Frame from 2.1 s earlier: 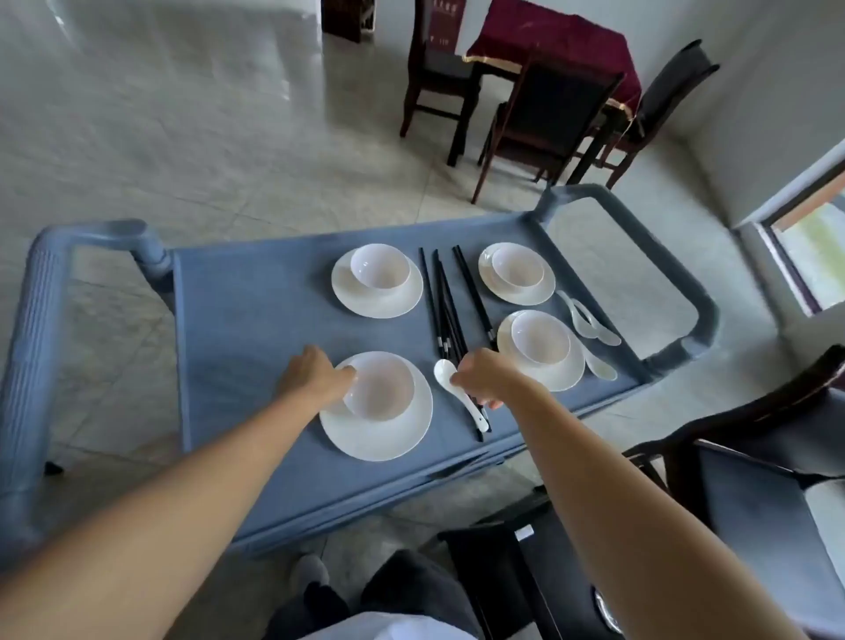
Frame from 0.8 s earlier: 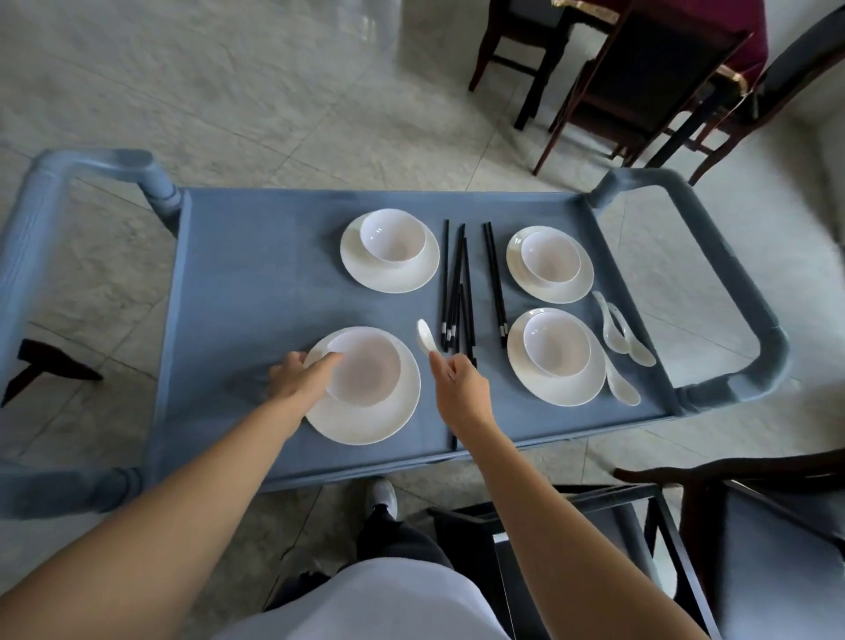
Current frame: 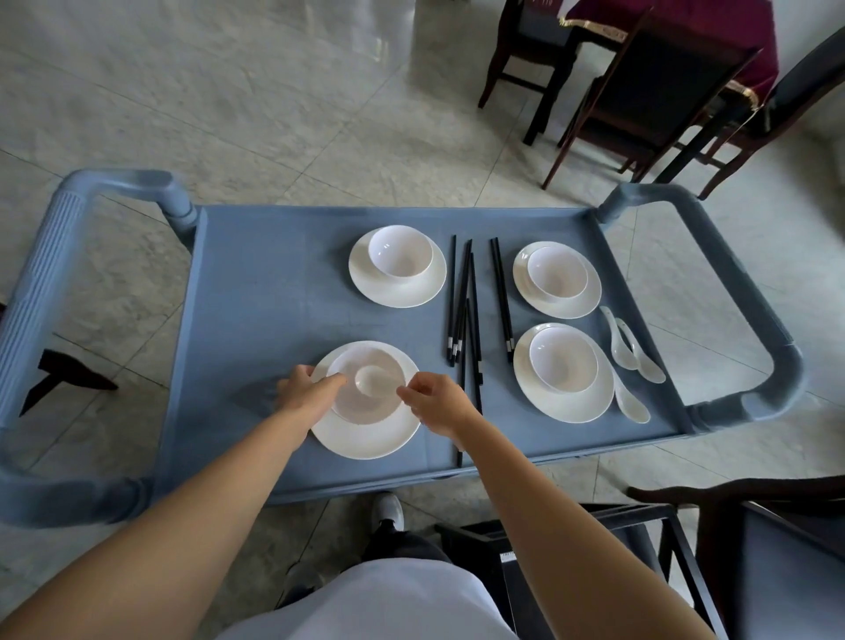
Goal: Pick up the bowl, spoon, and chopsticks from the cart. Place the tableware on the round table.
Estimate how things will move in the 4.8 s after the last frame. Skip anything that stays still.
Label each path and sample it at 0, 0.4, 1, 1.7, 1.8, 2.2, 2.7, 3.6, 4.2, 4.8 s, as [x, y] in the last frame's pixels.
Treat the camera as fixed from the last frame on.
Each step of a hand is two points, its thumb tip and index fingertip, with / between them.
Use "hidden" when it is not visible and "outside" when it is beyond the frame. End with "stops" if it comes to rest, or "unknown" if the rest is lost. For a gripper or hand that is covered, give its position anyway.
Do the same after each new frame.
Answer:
white bowl: [364, 384] [364, 384] [364, 384] [364, 384] [364, 384] [364, 384] [364, 384] [371, 386] [227, 400] outside
white plate: [366, 401] [366, 401] [366, 401] [366, 401] [366, 401] [366, 401] [366, 401] [372, 403] [246, 418] outside
white soup spoon: [383, 385] [422, 379] [488, 361] [460, 373] [463, 376] [474, 369] [506, 356] [435, 361] [327, 340] outside
pair of black chopsticks: [469, 373] [469, 373] [469, 373] [473, 379] [475, 379] [482, 391] [491, 364] [430, 379] [309, 383] outside
left hand: [344, 376]/[323, 376] [350, 373]/[322, 373] [350, 373]/[323, 374] [349, 375]/[320, 374] [350, 375]/[320, 374] [352, 376]/[320, 374] [351, 374]/[324, 378] [347, 400]/[317, 399] [181, 419]/[144, 418] outside
right hand: [400, 389]/[410, 404] [427, 400]/[418, 396] [462, 385]/[481, 394] [464, 399]/[468, 399] [470, 397]/[474, 403] [471, 395]/[478, 404] [466, 380]/[472, 379] [402, 388]/[414, 381] [275, 382]/[307, 391] outside

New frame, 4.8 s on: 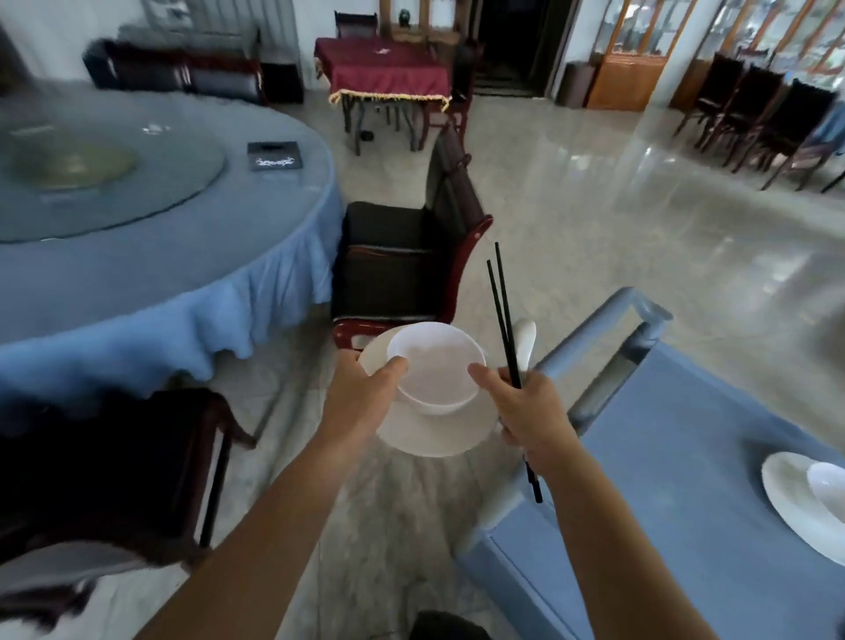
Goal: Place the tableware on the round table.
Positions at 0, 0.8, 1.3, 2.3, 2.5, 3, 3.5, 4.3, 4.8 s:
white bowl: [436, 366] [208, 267] [77, 224] outside outside outside outside outside outside
white plate: [432, 392] [217, 284] [84, 237] outside outside outside stops
white soup spoon: [523, 351] [262, 226] [129, 195] [18, 245] [14, 255] [18, 265] [18, 250] [5, 250] [32, 255]
pair of black chopsticks: [514, 375] [267, 245] [134, 209] [19, 253] [15, 264] [20, 273] [23, 260] outside [14, 259]
left hand: [401, 356]/[368, 352] [177, 270]/[157, 291] [45, 224]/[36, 242] outside outside outside outside outside [25, 275]/[34, 283]
right hand: [470, 364]/[490, 393] [232, 247]/[251, 265] [106, 216]/[134, 222] outside/[18, 262] outside/[14, 271] outside/[23, 284] [9, 258]/[17, 267] outside [6, 262]/[5, 268]

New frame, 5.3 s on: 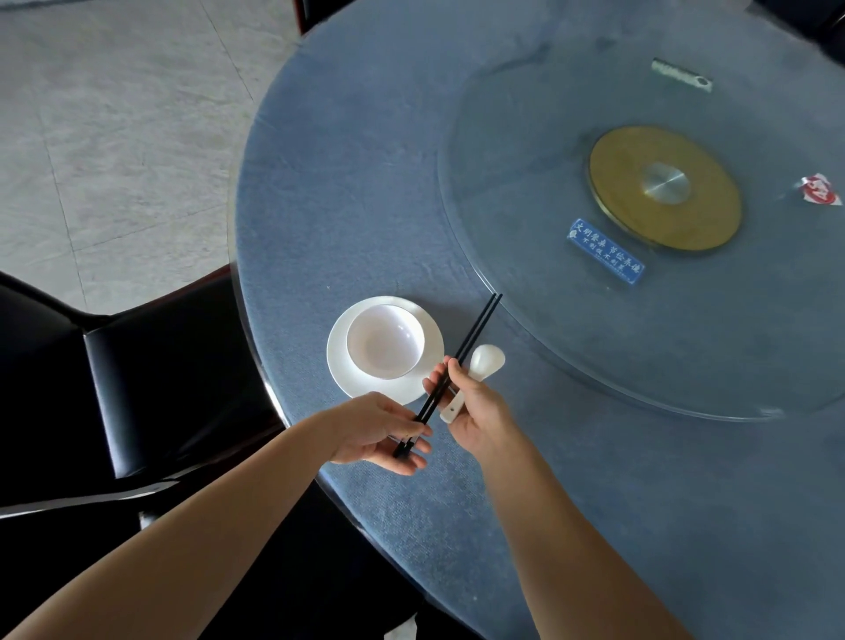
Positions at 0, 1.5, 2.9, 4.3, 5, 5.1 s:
white soup spoon: [475, 376] [452, 361] [455, 357] [393, 351] [392, 359] [388, 360]
pair of black chopsticks: [449, 375] [412, 373] [406, 373] [398, 374] stops
left hand: [420, 433]/[427, 441] [362, 419]/[367, 416] [354, 414]/[352, 412] [344, 347]/[344, 339] [339, 353]/[344, 354] [357, 379]/[361, 381]
right hand: [444, 361]/[436, 363] [420, 368]/[427, 372] [432, 362]/[434, 370] [396, 353]/[406, 362] [433, 375]/[439, 388] [446, 396]/[449, 403]

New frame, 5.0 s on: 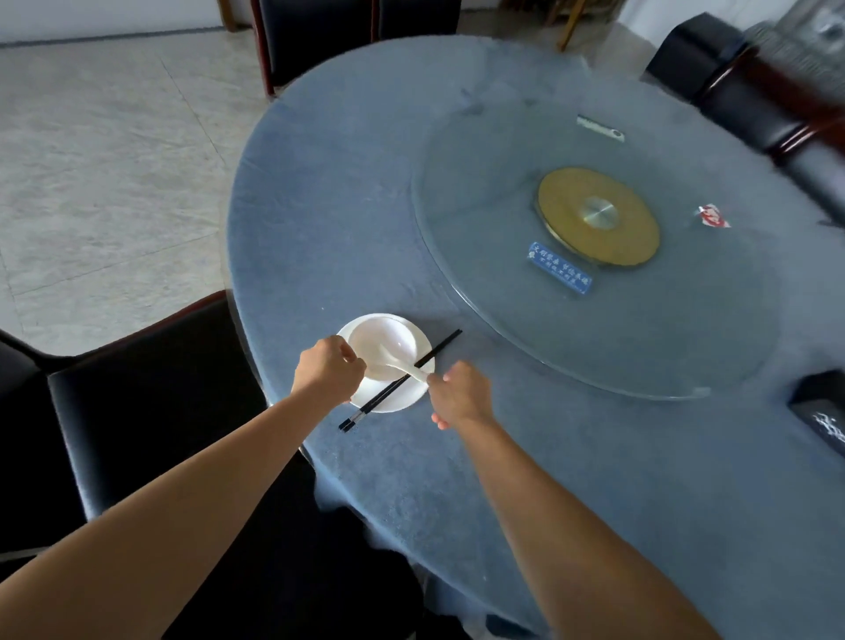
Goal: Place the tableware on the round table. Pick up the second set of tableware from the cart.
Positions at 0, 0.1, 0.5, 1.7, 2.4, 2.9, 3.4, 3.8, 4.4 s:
left hand: [351, 362]/[355, 363] [370, 383]/[373, 386] [557, 606]/[541, 578] unknown
right hand: [435, 377]/[441, 388] [449, 394]/[451, 400] outside unknown

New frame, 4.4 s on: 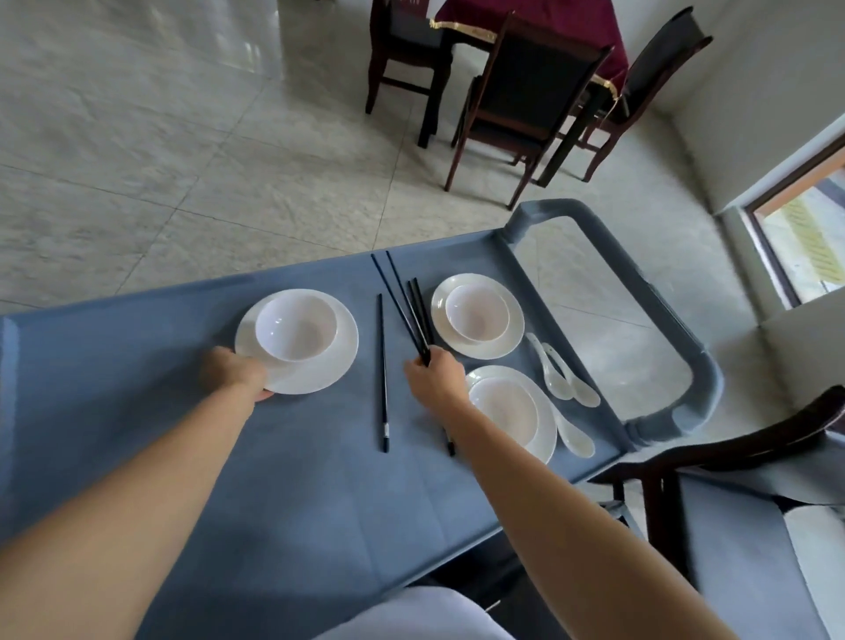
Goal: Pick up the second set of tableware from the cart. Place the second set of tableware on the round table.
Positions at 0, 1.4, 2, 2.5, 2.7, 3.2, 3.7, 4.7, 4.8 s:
white bowl: [296, 327] [317, 334] [215, 351] outside outside hidden hidden hidden hidden
white plate: [297, 342] [318, 346] [223, 373] outside outside hidden hidden hidden hidden
pair of black chopsticks: [421, 346] [569, 328] [341, 267] [28, 310] outside outside hidden hidden hidden
white soup spoon: [574, 380] [582, 339] [385, 337] [89, 416] outside outside hidden hidden hidden
left hand: [257, 376]/[244, 362] [278, 373]/[277, 356] [156, 420]/[154, 393] outside outside unknown
right hand: [416, 365]/[416, 376] [567, 343]/[578, 350] [334, 282]/[344, 306] outside outside unknown

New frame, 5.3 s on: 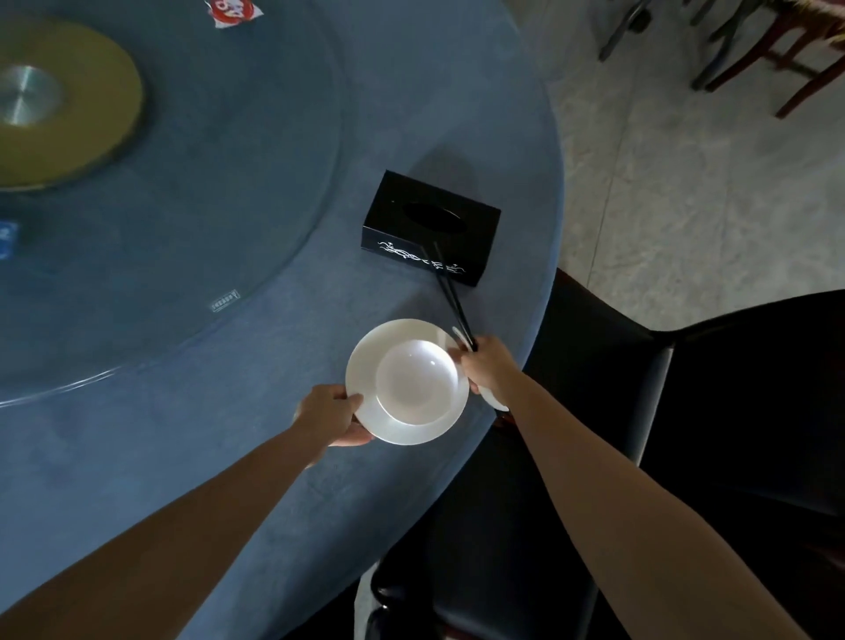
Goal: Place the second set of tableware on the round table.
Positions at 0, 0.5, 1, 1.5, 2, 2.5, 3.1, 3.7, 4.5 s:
pair of black chopsticks: [469, 337] [474, 333] [452, 346] [463, 334] [440, 335] [441, 333] [439, 338] [411, 334] [411, 334]
white soup spoon: [483, 379] [517, 390] [552, 402] [589, 415] [527, 399] [518, 402] [519, 405] [529, 408] [458, 364]
left hand: [357, 399]/[363, 400] [348, 363]/[343, 389] [408, 334]/[406, 326] [399, 315]/[402, 305] [368, 333]/[390, 311] [370, 330]/[391, 312] [379, 322]/[389, 316] [374, 317]/[383, 300] [420, 378]/[434, 387]
right hand: [452, 352]/[453, 359] [470, 339]/[474, 321] [468, 350]/[473, 350] [543, 389]/[546, 391] [499, 369]/[497, 371] [492, 370]/[491, 367] [496, 376]/[489, 371] [521, 368]/[513, 377] [452, 357]/[452, 354]

